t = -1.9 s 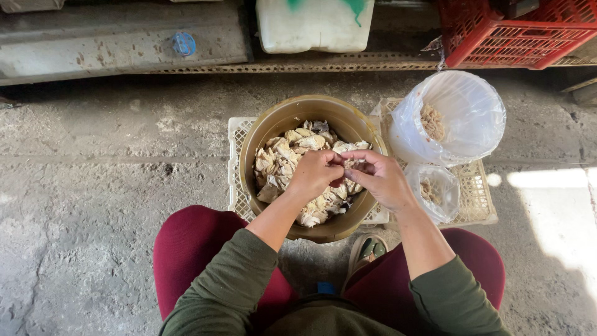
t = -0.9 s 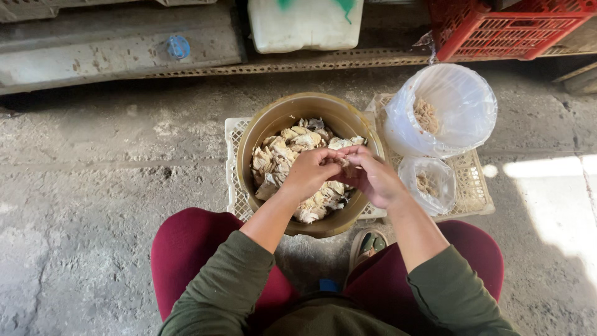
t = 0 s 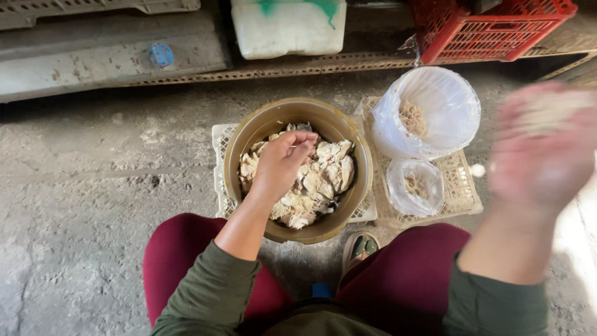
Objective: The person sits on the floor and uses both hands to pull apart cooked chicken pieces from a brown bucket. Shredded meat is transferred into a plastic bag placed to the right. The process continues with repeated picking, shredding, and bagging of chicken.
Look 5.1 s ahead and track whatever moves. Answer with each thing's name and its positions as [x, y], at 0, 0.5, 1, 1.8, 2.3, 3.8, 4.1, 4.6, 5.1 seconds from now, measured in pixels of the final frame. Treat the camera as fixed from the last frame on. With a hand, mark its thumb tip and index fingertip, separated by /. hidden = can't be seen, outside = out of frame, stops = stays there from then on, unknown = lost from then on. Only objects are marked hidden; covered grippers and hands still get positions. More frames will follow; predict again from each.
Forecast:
pale cooked chicken piece: hidden hidden hidden [300, 144] [310, 139] [328, 165] [326, 165] [327, 167] [336, 162]
left hand: [311, 142]/[318, 135] [305, 153]/[305, 144] [294, 151]/[296, 140] [273, 155]/[277, 146] [298, 166]/[288, 148] [323, 166]/[326, 153] [329, 174]/[325, 162] stops
right hand: [590, 113]/[566, 100] [446, 100]/[455, 80] [333, 155]/[328, 131] [301, 148]/[300, 133] [314, 143]/[312, 137] [340, 182]/[345, 170] [334, 171]/[333, 168] [332, 170]/[333, 163] [345, 167]/[342, 156]

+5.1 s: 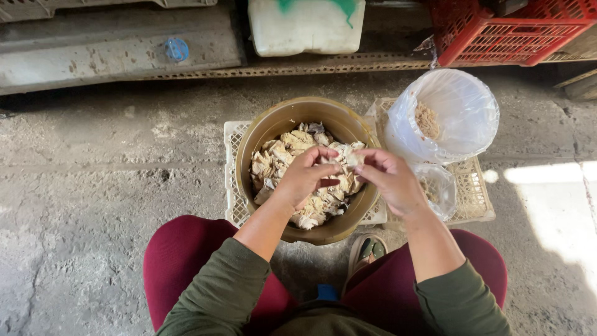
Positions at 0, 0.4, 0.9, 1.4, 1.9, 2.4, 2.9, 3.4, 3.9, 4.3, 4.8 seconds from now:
pale cooked chicken piece: [348, 161] [344, 166] [342, 167] [342, 168] [341, 167] [346, 170] [346, 166] [346, 172] [341, 172] stops
left hand: [338, 169]/[338, 160] [342, 171]/[342, 167] [343, 176]/[343, 167] [339, 173]/[338, 169] [341, 173]/[343, 166] [343, 175]/[344, 170] [347, 173]/[345, 170] [339, 178]/[340, 178] [326, 178]/[344, 161] [335, 172]/[333, 158] [335, 177]/[336, 165]
right hand: [358, 166]/[354, 155] [352, 170]/[351, 164] [353, 173]/[351, 167] [355, 172]/[350, 167] [362, 161]/[360, 159] [352, 176]/[349, 171] [354, 168]/[351, 168] [362, 166]/[359, 167] [347, 173]/[347, 171] [343, 177]/[342, 172] [347, 180]/[345, 176]

